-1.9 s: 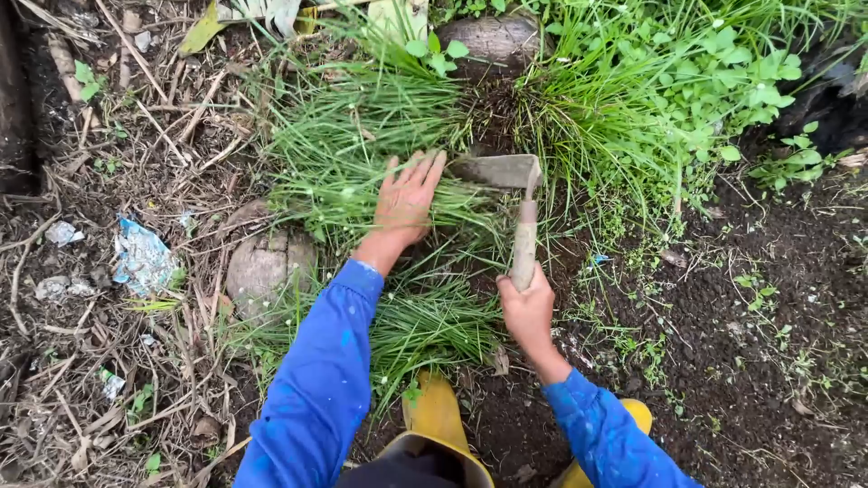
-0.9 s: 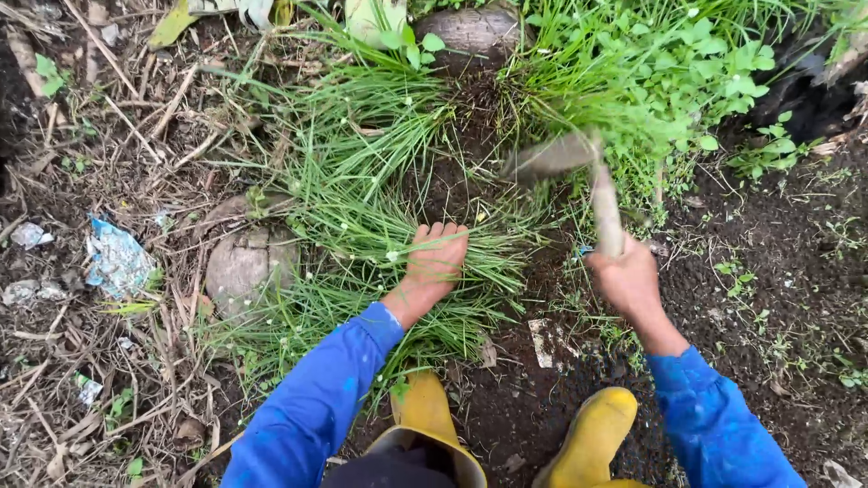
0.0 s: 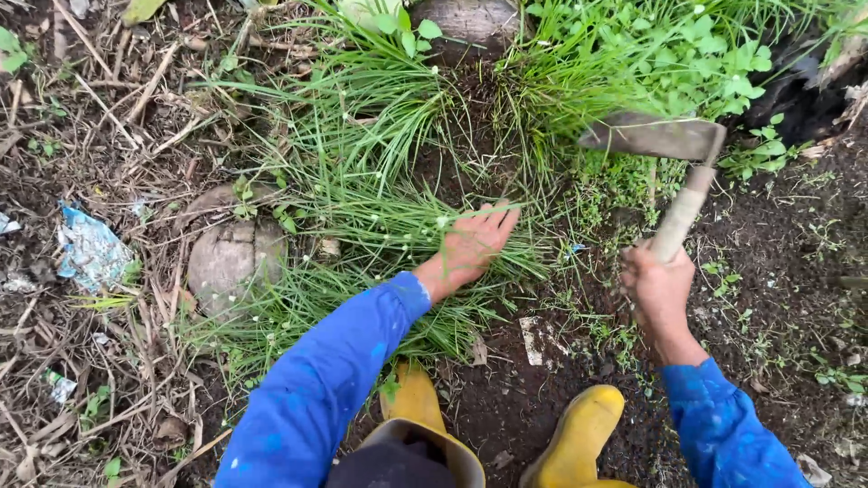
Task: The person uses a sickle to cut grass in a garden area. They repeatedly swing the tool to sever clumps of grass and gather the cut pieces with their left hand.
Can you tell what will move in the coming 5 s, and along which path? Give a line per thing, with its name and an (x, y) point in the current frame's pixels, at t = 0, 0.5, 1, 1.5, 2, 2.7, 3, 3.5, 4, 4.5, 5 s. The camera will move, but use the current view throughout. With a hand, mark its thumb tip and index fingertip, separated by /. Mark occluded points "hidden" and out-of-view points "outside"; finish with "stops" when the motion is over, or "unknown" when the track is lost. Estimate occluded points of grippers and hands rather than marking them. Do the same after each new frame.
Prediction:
sickle with wooden handle: (692, 176) (627, 181) (548, 121) (549, 50) (543, 51) (640, 54) (551, 83) (513, 143) (514, 85) (510, 94) (497, 135)
bunch of long green grass: (414, 230) (393, 198) (373, 190) (367, 196) (369, 196) (367, 199) (365, 188) (367, 199) stops
left hand: (496, 226)/(513, 219) (463, 186)/(465, 184) (413, 177)/(417, 168) (414, 184)/(416, 175) (415, 186)/(416, 180) (412, 184)/(415, 180) (416, 178)/(420, 179) (415, 182)/(419, 187) (411, 186)/(415, 181) (410, 190)/(412, 179) (414, 193)/(416, 188)
right hand: (629, 248)/(638, 249) (570, 256)/(579, 254) (515, 204)/(527, 194) (523, 153)/(532, 138) (526, 156)/(532, 143) (535, 148)/(551, 138) (519, 182)/(535, 169) (487, 224)/(505, 207) (497, 167)/(508, 158) (490, 175)/(505, 166) (481, 210)/(497, 197)

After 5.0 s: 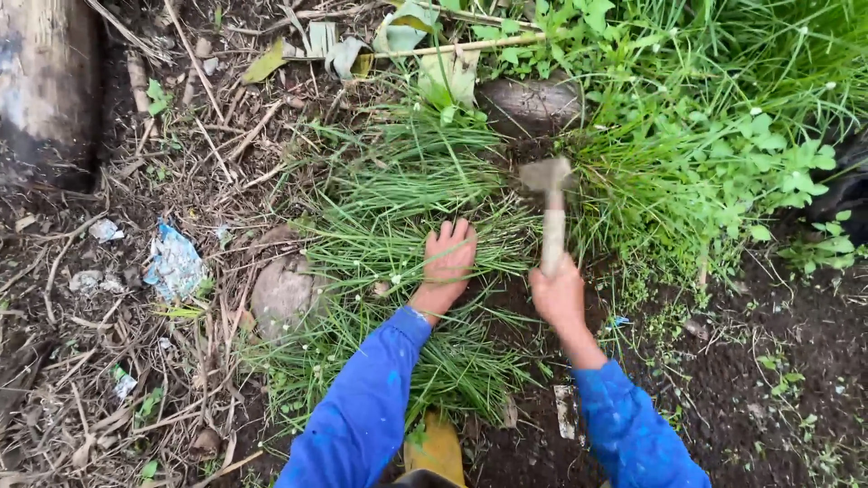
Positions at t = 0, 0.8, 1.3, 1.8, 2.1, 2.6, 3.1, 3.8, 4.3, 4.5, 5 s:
sickle with wooden handle: (553, 206) (619, 160) (584, 160) (578, 229) (572, 130) (561, 196) (538, 235) (556, 186) (554, 182) (635, 138) (574, 180)
left hand: (466, 247)/(468, 242) (465, 247)/(468, 236) (464, 247)/(468, 238) (464, 248)/(467, 239) (464, 249)/(468, 240) (464, 247)/(467, 238) (464, 254)/(487, 225) (454, 252)/(458, 241) (453, 255)/(457, 246) (453, 257)/(458, 248) (451, 273)/(454, 262)
right hand: (531, 274)/(547, 262) (570, 234)/(578, 234) (553, 239)/(565, 228) (548, 301)/(562, 297) (537, 211)/(549, 201) (540, 269)/(547, 267) (519, 308)/(526, 296) (530, 255)/(541, 247) (543, 256)/(549, 246) (571, 227)/(576, 217) (550, 267)/(561, 259)

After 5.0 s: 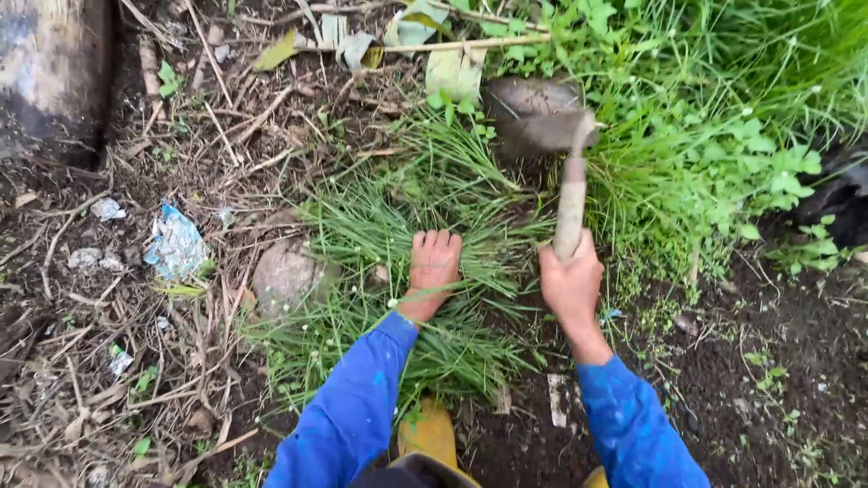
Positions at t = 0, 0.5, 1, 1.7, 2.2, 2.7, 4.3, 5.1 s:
sickle with wooden handle: (571, 168) (595, 163) (561, 191) (549, 160) (560, 217) (609, 219) (558, 296) (652, 279)
bunch of long green grass: (411, 247) (412, 251) (411, 248) (410, 251) (414, 240) (418, 280) (425, 319) (457, 301)
left hand: (448, 262)/(452, 250) (447, 265)/(451, 255) (443, 273)/(454, 238) (440, 276)/(452, 242) (450, 255)/(468, 205) (453, 284)/(455, 281) (455, 342)/(468, 325) (507, 311)/(519, 308)
right hand: (546, 252)/(557, 244) (555, 244)/(563, 240) (527, 265)/(539, 264) (526, 240)/(531, 237) (526, 289)/(534, 286) (572, 296)/(580, 300) (560, 377)/(566, 370) (643, 361)/(656, 358)

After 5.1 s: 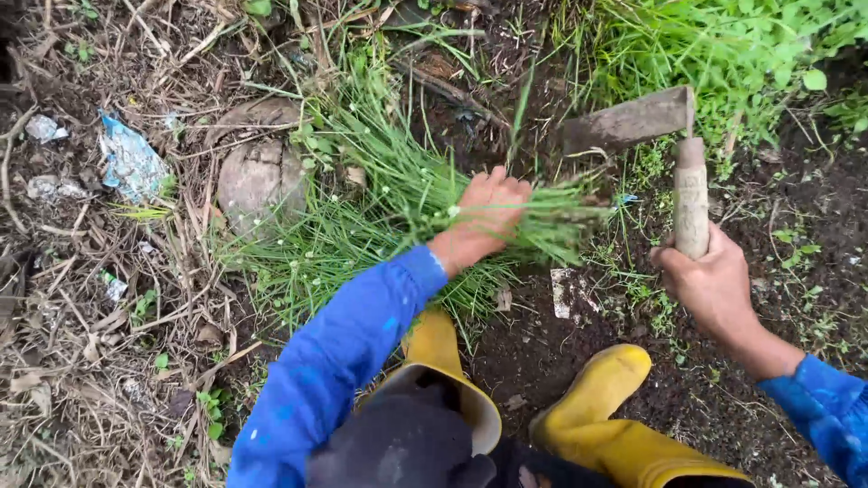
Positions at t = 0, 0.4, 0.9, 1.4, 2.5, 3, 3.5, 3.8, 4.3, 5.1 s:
sickle with wooden handle: (678, 155) (602, 188) (619, 200) (665, 207) (797, 211) (825, 205) (815, 193) (803, 186) (813, 174) outside
bunch of long green grass: (448, 201) (371, 234) (352, 260) (354, 267) (375, 254) stops
left hand: (503, 207)/(516, 202) (410, 249)/(432, 198) (378, 307)/(410, 265) (390, 321)/(405, 288) (539, 230)/(580, 200) (528, 231)/(573, 199) (539, 217)/(579, 198) (541, 224)/(581, 197) (689, 111)/(758, 79) (655, 133)/(671, 121)
right hand: (655, 254)/(671, 249) (609, 280)/(619, 262) (623, 296)/(627, 283) (657, 286)/(660, 284) (728, 263)/(734, 264) (747, 248)/(753, 247) (737, 235)/(741, 236) (737, 232)/(741, 235) (745, 221)/(755, 225) (784, 184)/(791, 185)

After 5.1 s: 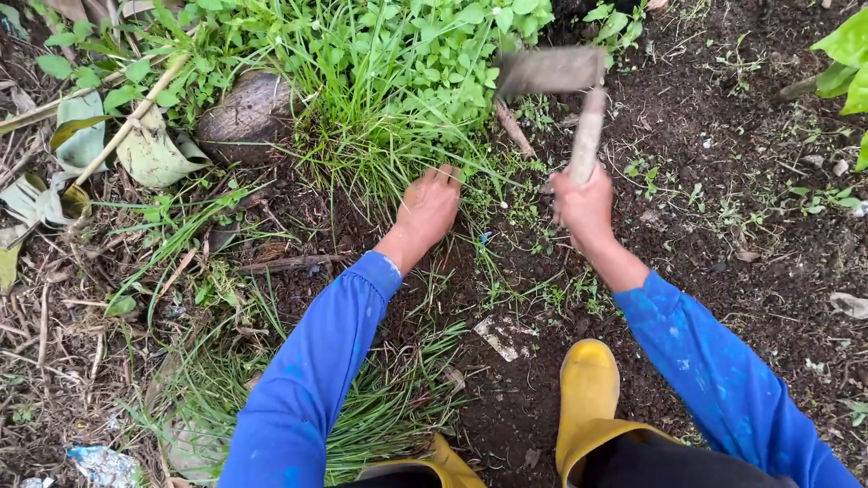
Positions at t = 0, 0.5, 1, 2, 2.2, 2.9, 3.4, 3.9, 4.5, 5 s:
sickle with wooden handle: (587, 102) (612, 164) (633, 160) (593, 202) (634, 173) (635, 186) (612, 182) (581, 184) (589, 176) (591, 192)
left hand: (446, 197)/(453, 179) (490, 161)/(512, 124) (479, 159)/(476, 160) (486, 203)/(482, 199) (497, 194)/(501, 178) (504, 213)/(514, 201) (485, 200)/(488, 198) (459, 170)/(460, 164) (463, 199)/(468, 191) (476, 202)/(475, 205)
right hand: (557, 178)/(562, 175) (571, 220)/(579, 219) (578, 219)/(587, 217) (560, 262)/(566, 259) (582, 234)/(593, 233) (586, 245)/(597, 244) (569, 246)/(579, 244) (545, 245)/(556, 244) (552, 236)/(560, 235) (555, 248)/(564, 251)

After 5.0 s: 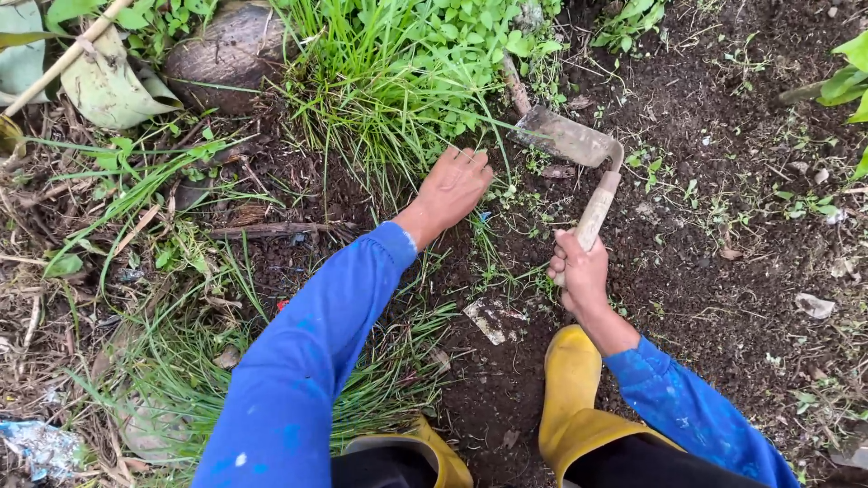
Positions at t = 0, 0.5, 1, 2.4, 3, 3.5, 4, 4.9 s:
sickle with wooden handle: (602, 176) (586, 178) (583, 187) (556, 187) (548, 167) (532, 177) (561, 167) (546, 152)
left hand: (478, 177)/(477, 180) (460, 192)/(481, 180) (434, 198)/(434, 199) (426, 215)/(427, 215) (427, 220)/(426, 223) (438, 218)/(438, 220) (449, 233)/(450, 226) (453, 239)/(452, 234)
right hand: (559, 232)/(567, 235) (549, 237)/(556, 236) (546, 244)/(555, 247) (526, 249)/(532, 250) (520, 237)/(529, 238) (521, 246)/(528, 245) (528, 232)/(534, 232) (516, 228)/(521, 225)

